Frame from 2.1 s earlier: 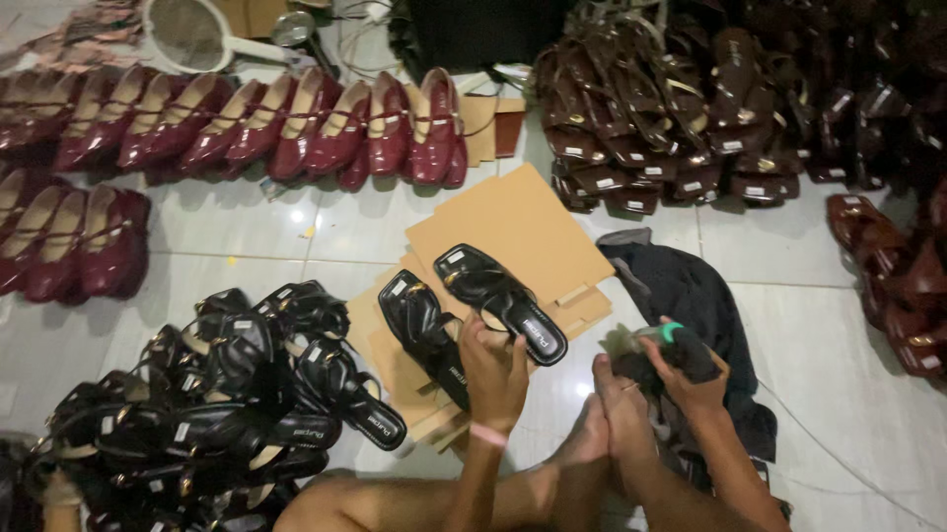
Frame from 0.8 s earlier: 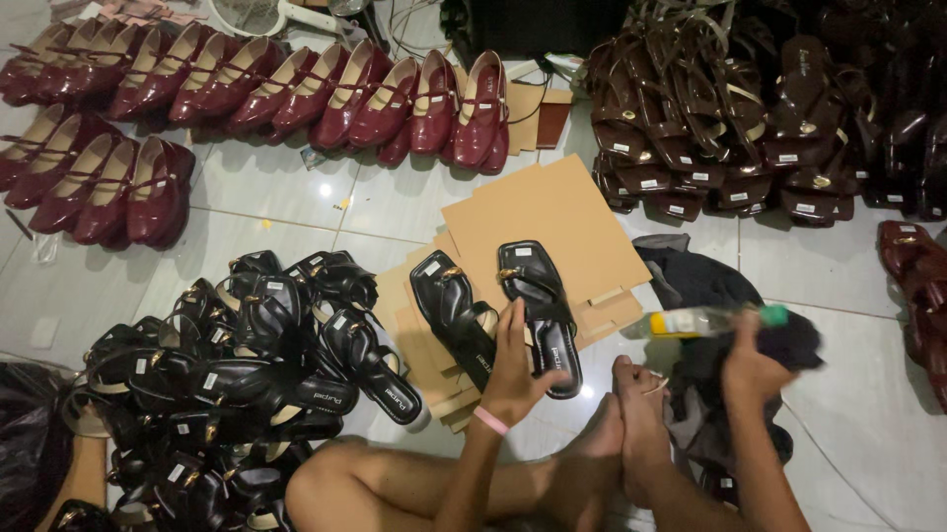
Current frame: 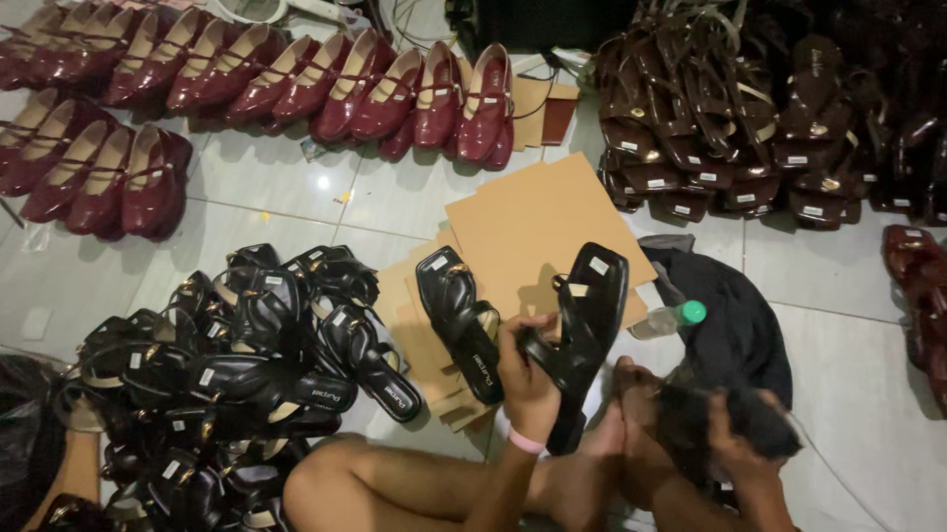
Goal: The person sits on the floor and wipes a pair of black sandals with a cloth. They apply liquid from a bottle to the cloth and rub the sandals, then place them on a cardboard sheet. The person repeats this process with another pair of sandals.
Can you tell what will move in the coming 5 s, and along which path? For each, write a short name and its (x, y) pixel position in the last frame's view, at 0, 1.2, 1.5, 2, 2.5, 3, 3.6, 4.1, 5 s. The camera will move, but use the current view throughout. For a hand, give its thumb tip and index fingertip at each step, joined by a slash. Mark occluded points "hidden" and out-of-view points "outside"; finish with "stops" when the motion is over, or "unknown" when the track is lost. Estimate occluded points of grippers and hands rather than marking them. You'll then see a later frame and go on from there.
black sandal with gold buckle: (577, 343) (616, 385) (601, 379) (599, 386) (626, 341) (618, 344) (600, 334) (597, 336) (564, 342)
dark grey cloth: (722, 355) (707, 352) (706, 350) (703, 349) (704, 349) (702, 354) (700, 355) (698, 347) (691, 352)
left hand: (542, 340)/(539, 321) (608, 408)/(592, 327) (592, 404)/(578, 324) (594, 411)/(581, 330) (616, 411)/(610, 331) (612, 418)/(599, 327) (608, 408)/(586, 329) (603, 406)/(587, 335) (532, 388)/(570, 347)
right hand: (715, 387)/(721, 377) (665, 417)/(687, 374) (649, 420)/(673, 379) (643, 428)/(665, 396) (650, 413)/(680, 390) (685, 446)/(690, 425) (665, 428)/(678, 395) (659, 419)/(675, 388) (605, 431)/(606, 410)

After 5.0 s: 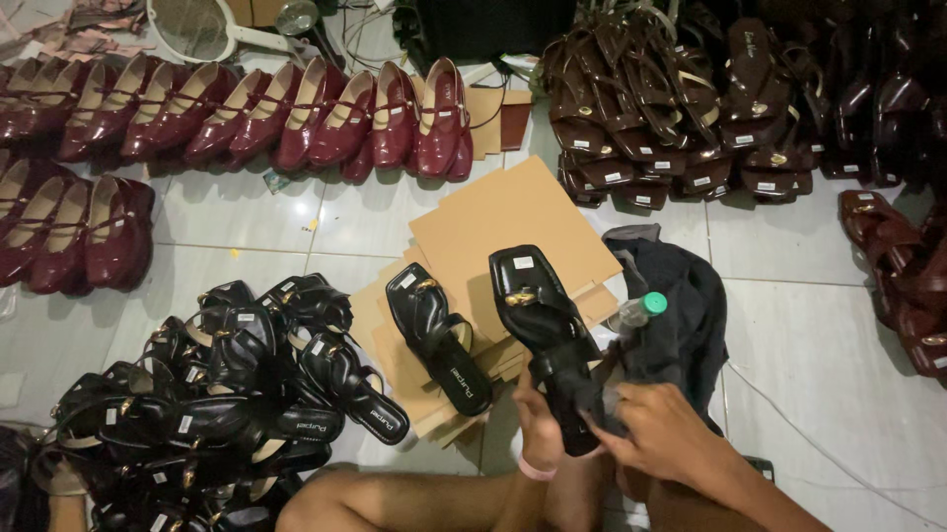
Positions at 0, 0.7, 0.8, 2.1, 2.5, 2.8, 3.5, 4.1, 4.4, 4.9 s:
black sandal with gold buckle: (546, 343) (549, 344) (554, 345) (562, 352) (557, 349) (552, 358) (531, 334) (519, 317) (528, 315) (550, 319)
left hand: (519, 393)/(554, 347) (517, 380)/(557, 348) (516, 373)/(562, 346) (552, 396)/(573, 359) (557, 414)/(550, 351) (533, 426)/(572, 355) (490, 405)/(555, 336) (483, 363)/(531, 314) (489, 360)/(534, 318) (494, 353)/(545, 311)
right hand: (596, 427)/(595, 406) (590, 407)/(600, 397) (595, 395)/(589, 376) (593, 399)/(608, 396) (585, 406)/(586, 390) (595, 411)/(608, 402) (578, 420)/(589, 410) (557, 375)/(578, 374) (573, 407)/(565, 389) (600, 419)/(609, 398)

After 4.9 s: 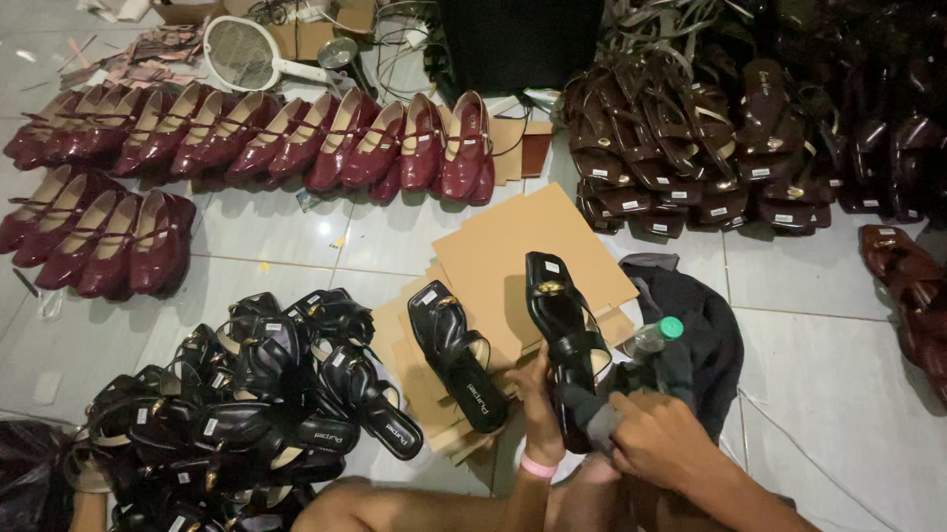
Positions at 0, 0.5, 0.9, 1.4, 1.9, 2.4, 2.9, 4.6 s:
clear bottle with green cap: (651, 338) (651, 338) (651, 338) (651, 338) (651, 338) (651, 338) (649, 336) (858, 356)
dark grey cloth: (685, 358) (683, 358) (685, 356) (685, 360) (686, 357) (692, 355) (683, 364) (741, 396)
left hand: (508, 374)/(560, 334) (505, 375)/(562, 338) (502, 381)/(565, 342) (501, 381)/(555, 336) (519, 397)/(555, 336) (493, 382)/(576, 345) (486, 377)/(576, 346) (506, 381)/(578, 352)
right hand: (613, 448)/(623, 425) (622, 463)/(625, 443) (606, 435)/(612, 394) (626, 474)/(611, 435) (621, 438)/(623, 408) (674, 365)/(690, 351) (645, 325)/(669, 310) (889, 323)/outside

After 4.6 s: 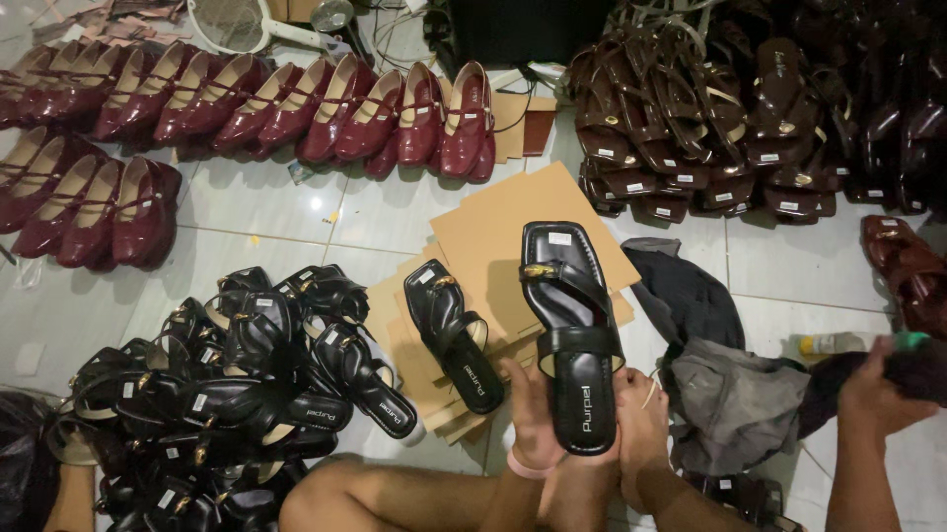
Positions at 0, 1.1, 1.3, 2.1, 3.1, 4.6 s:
black sandal with gold buckle: (571, 334) (591, 343) (592, 340) (589, 341) stops
dark grey cloth: (732, 381) (683, 343) (684, 344) (683, 346) (682, 344) (676, 341)
left hand: (503, 362)/(576, 335) (520, 373)/(572, 321) (520, 377)/(568, 320) (528, 388)/(568, 316) (528, 389)/(563, 316) (570, 418)/(580, 336)
right hand: (885, 314)/outside (631, 431)/(628, 398) (629, 424)/(627, 391) (638, 443)/(635, 409) (630, 442)/(631, 412) (595, 396)/(608, 393)

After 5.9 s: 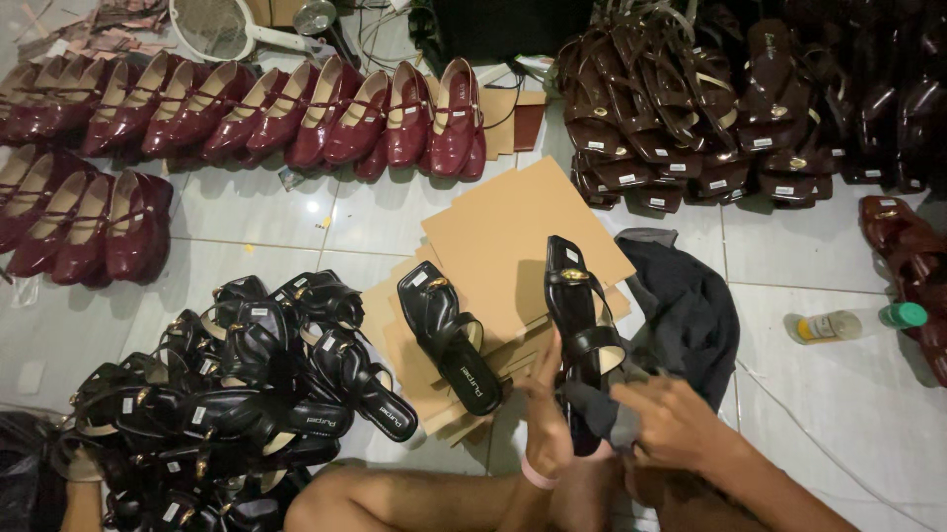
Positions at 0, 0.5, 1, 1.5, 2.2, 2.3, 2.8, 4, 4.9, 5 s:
black sandal with gold buckle: (582, 340) (580, 341) (575, 338) (585, 341) (518, 339) (520, 339) (553, 355) (575, 368) stops
left hand: (518, 385)/(562, 324) (536, 419)/(537, 336) (507, 390)/(565, 326) (589, 420)/(571, 339) (524, 365)/(505, 330) (530, 371)/(489, 329) (537, 383)/(526, 341) (553, 403)/(569, 370) (566, 411)/(588, 395) (566, 409)/(588, 392)
right hand: (628, 440)/(629, 414) (633, 440)/(627, 412) (623, 451)/(612, 418) (606, 407)/(613, 400) (629, 416)/(615, 387) (643, 398)/(625, 378) (608, 389)/(622, 353) (623, 355)/(646, 344) (615, 419)/(645, 396) (611, 417)/(646, 392)

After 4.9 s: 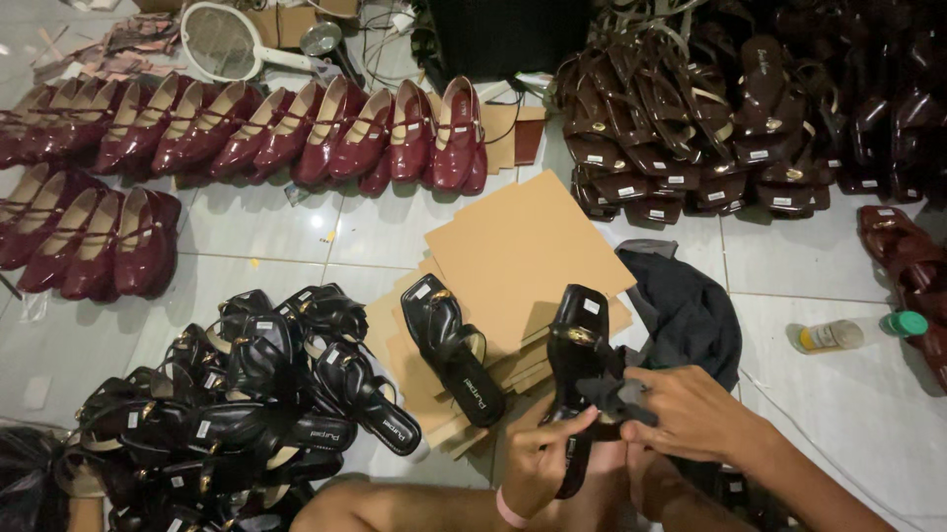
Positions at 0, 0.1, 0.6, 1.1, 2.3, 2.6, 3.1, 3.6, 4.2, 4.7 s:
black sandal with gold buckle: (579, 384) (578, 382) (572, 384) (512, 327) (361, 371) (368, 376) stops
black sandal with gold buckle: (451, 347) (451, 347) (451, 347) (451, 347) (308, 361) hidden hidden hidden (306, 408) (306, 408)
dark grey cloth: (681, 337) (682, 335) (681, 336) (677, 349) (664, 371) (726, 403) (702, 393) (724, 423) (731, 360) (731, 360)
pair of black sandals: hidden hidden hidden hidden hidden outside outside outside (599, 333) (531, 307)
left hand: (569, 424)/(592, 407) (570, 422)/(591, 405) (566, 422)/(581, 405) (541, 352)/(503, 331) (523, 389)/(528, 368) (589, 414)/(620, 400) (603, 382)/(621, 351) (593, 397)/(604, 368) (539, 402)/(548, 333) (484, 319)/(423, 306)
right hand: (619, 432)/(650, 408) (616, 430)/(651, 405) (606, 422)/(638, 400) (673, 360)/(659, 344) (721, 385)/(712, 392) (901, 465)/(894, 454) outside/(740, 490) outside (635, 298)/(634, 294) (636, 390)/(630, 363)

